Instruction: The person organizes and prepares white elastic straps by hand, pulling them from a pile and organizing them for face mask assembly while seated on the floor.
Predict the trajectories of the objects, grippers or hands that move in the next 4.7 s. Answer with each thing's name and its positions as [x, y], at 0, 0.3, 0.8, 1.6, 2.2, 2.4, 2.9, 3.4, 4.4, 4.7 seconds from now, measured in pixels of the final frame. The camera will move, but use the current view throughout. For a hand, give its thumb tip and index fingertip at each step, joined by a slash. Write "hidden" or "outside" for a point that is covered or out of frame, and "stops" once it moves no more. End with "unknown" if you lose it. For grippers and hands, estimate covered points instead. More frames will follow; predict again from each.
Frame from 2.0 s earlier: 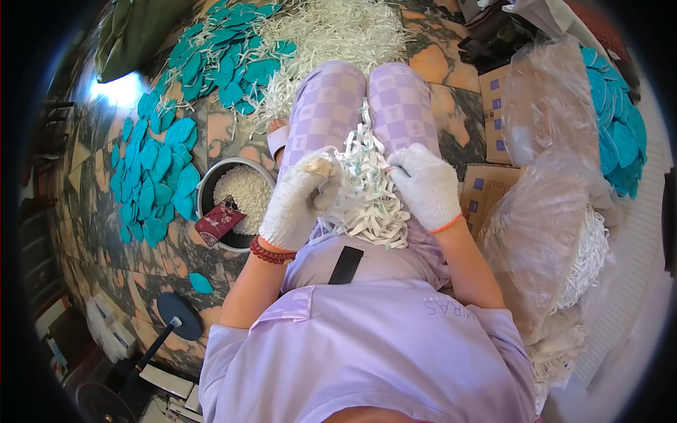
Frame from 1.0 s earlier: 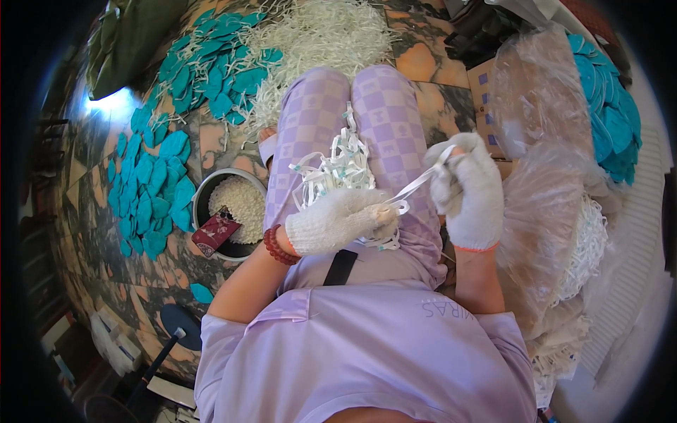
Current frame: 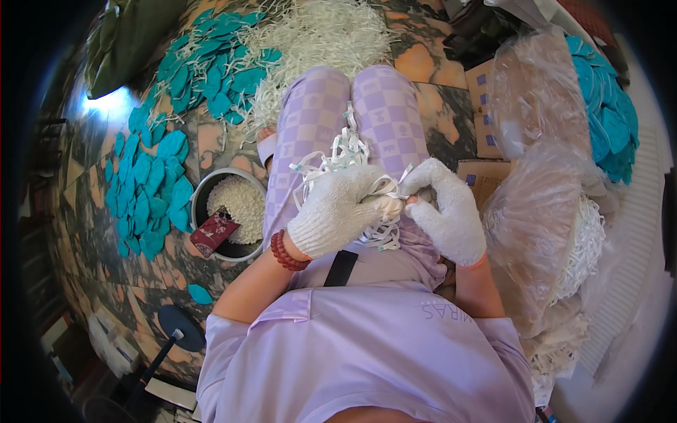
bunch of white elastic straps: [398, 188] [401, 193] [408, 190] [395, 195] [426, 200] [517, 172] [423, 194] [391, 193] [403, 178] [389, 191]
left hand: [396, 204]/[385, 197] [389, 198]/[377, 199] [385, 197]/[383, 202] [378, 212]/[384, 219] [375, 245]/[367, 261] [351, 245]/[341, 264] [341, 185]/[352, 203] [351, 191]/[360, 204] [344, 182]/[351, 177] [390, 210]/[383, 187]
right hand: [412, 199]/[409, 191] [421, 197]/[415, 189] [412, 184]/[402, 197] [393, 200]/[387, 172] [485, 139]/[483, 167] [560, 147]/[556, 165] [365, 232]/[364, 199] [399, 196]/[383, 187] [430, 170]/[406, 168] [397, 191]/[373, 190]

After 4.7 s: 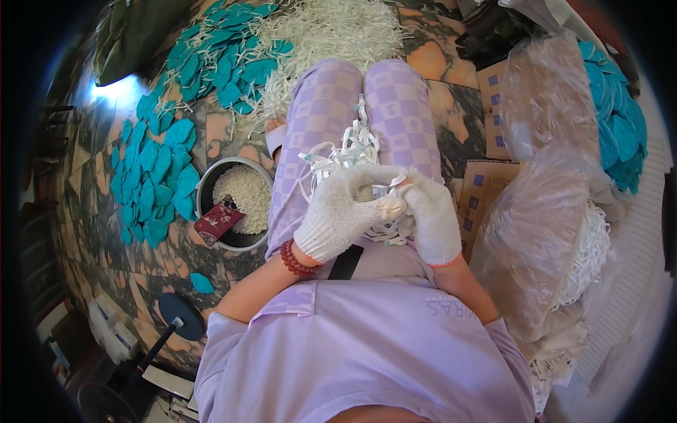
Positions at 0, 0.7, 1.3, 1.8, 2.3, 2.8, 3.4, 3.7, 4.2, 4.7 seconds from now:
bunch of white elastic straps: [398, 185] [399, 184] [414, 203] [435, 198] [617, 223] hidden hidden hidden hidden hidden
bunch of white elastic straps: hidden hidden hidden hidden hidden hidden hidden hidden [374, 138] [432, 148]
left hand: [398, 205]/[392, 181] [390, 193]/[395, 183] [398, 210]/[395, 212] [378, 225]/[374, 226] [253, 185]/[252, 187] [239, 195]/[241, 186] [247, 182]/[253, 174] [262, 171]/[269, 165] [327, 163]/[316, 117] [395, 181]/[395, 201]
right hand: [406, 186]/[382, 183] [402, 180]/[386, 173] [419, 177]/[410, 199] [487, 157]/[476, 192] [651, 236]/[641, 232] [626, 241]/[629, 235] [473, 163]/[471, 149] [367, 135]/[360, 108] [396, 145]/[384, 135] [473, 136]/[476, 116]

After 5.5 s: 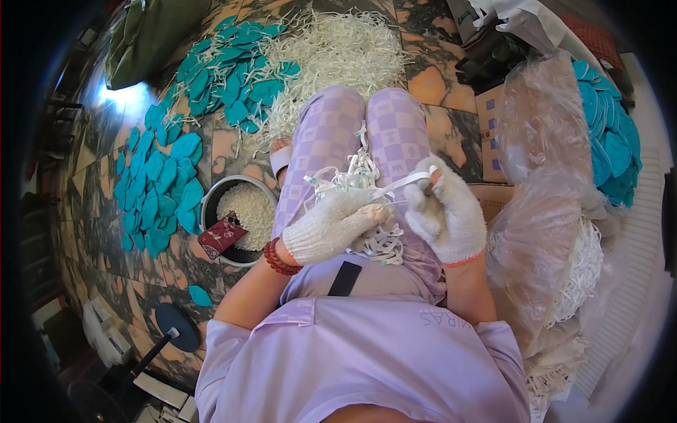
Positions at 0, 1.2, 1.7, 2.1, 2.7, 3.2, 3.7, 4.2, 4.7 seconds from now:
bunch of white elastic straps: [410, 180] [491, 186] [440, 185] [539, 191] [414, 191] [369, 168] [442, 174] [443, 198] [463, 177]
left hand: [384, 206]/[384, 229] [381, 260]/[374, 278] [371, 214]/[380, 228] [353, 203]/[367, 218] [270, 190]/[284, 187] [301, 184]/[305, 160] [394, 213]/[382, 220] [386, 207]/[386, 227] [383, 212]/[376, 236]
right hand: [437, 171]/[424, 182] [538, 141]/[537, 165] [511, 138]/[496, 171] [616, 203]/[608, 188] [319, 184]/[335, 169] [359, 172]/[358, 166] [464, 135]/[449, 138] [452, 169]/[444, 133] [482, 158]/[473, 152]

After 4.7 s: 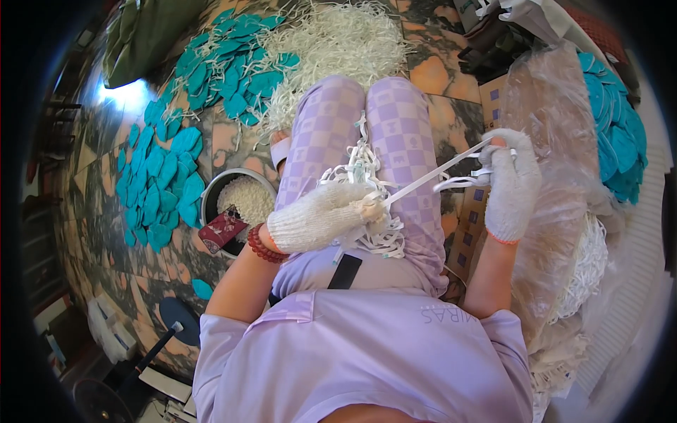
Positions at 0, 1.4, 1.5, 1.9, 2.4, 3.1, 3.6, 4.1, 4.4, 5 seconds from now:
bunch of white elastic straps: [465, 169] [422, 189] [417, 191] [428, 173] [423, 166] [398, 201] [418, 197] [418, 192] [397, 198] [439, 183]
left hand: [381, 206]/[375, 230] [386, 235]/[378, 257] [382, 221]/[374, 246] [395, 213]/[384, 245] [380, 236]/[368, 261] [387, 211]/[394, 217] [383, 205]/[389, 213] [378, 196]/[376, 209] [377, 193]/[375, 198] [375, 237]/[376, 250]
right hand: [485, 150]/[476, 143] [455, 137]/[457, 164] [447, 138]/[446, 168] [457, 120]/[456, 132] [453, 113]/[455, 124] [419, 153]/[425, 182] [454, 140]/[448, 174] [436, 167]/[434, 146] [389, 209]/[384, 190] [498, 145]/[487, 154]

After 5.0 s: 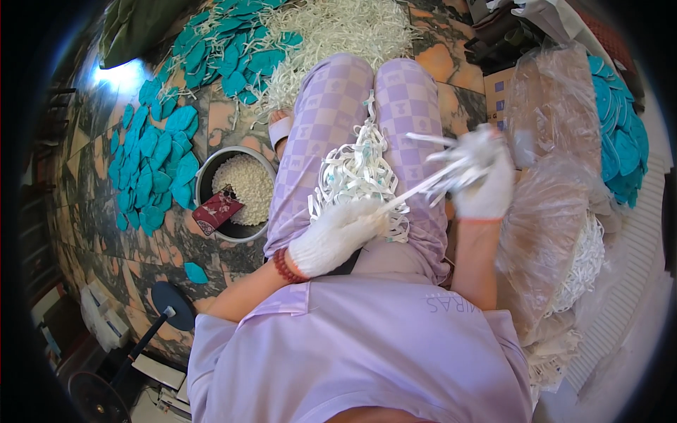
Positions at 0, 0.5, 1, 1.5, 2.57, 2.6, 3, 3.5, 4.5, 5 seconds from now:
bunch of white elastic straps: [450, 169] [465, 161] [424, 182] [459, 180] [620, 265] [624, 268] hidden hidden hidden hidden
bunch of white elastic straps: hidden hidden hidden hidden hidden hidden hidden hidden [379, 122] [469, 149]
left hand: [383, 221]/[382, 235] [375, 183]/[385, 192] [428, 206]/[416, 190] [422, 218]/[414, 231] [234, 148]/[242, 142] [228, 154]/[236, 150] [234, 187]/[227, 179] [262, 145]/[261, 151] [366, 139]/[357, 103] [398, 178]/[401, 192]
right hand: [508, 137]/[498, 144] [508, 133]/[489, 157] [421, 184]/[414, 163] [507, 139]/[485, 153] [650, 275]/[643, 265] [653, 278]/[646, 269] [615, 263]/[618, 263] [497, 164]/[497, 150] [397, 136]/[400, 129] [527, 128]/[525, 123]

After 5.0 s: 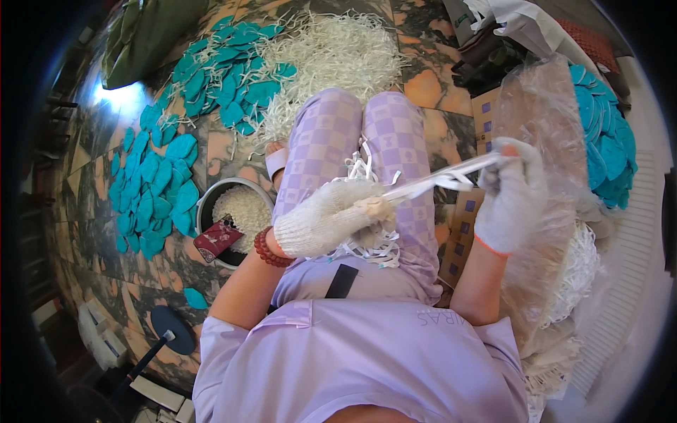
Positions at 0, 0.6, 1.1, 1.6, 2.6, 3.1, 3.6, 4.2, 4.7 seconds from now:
bunch of white elastic straps: [446, 177] [378, 207] [481, 208] [426, 199] [413, 211] [388, 223] [465, 220] [376, 180] [467, 204]
left hand: [383, 209]/[387, 221] [370, 212]/[373, 214] [360, 266]/[357, 278] [336, 233]/[344, 248] [356, 208]/[355, 210] [362, 217]/[363, 221] [277, 183]/[287, 192] [317, 191]/[327, 195] [402, 220]/[394, 213]
right hand: [502, 150]/[500, 145] [395, 216]/[384, 202] [544, 164]/[538, 184] [445, 177]/[443, 147] [395, 220]/[395, 211] [393, 220]/[381, 223] [464, 216]/[471, 189] [384, 184]/[384, 182] [491, 193]/[486, 194]

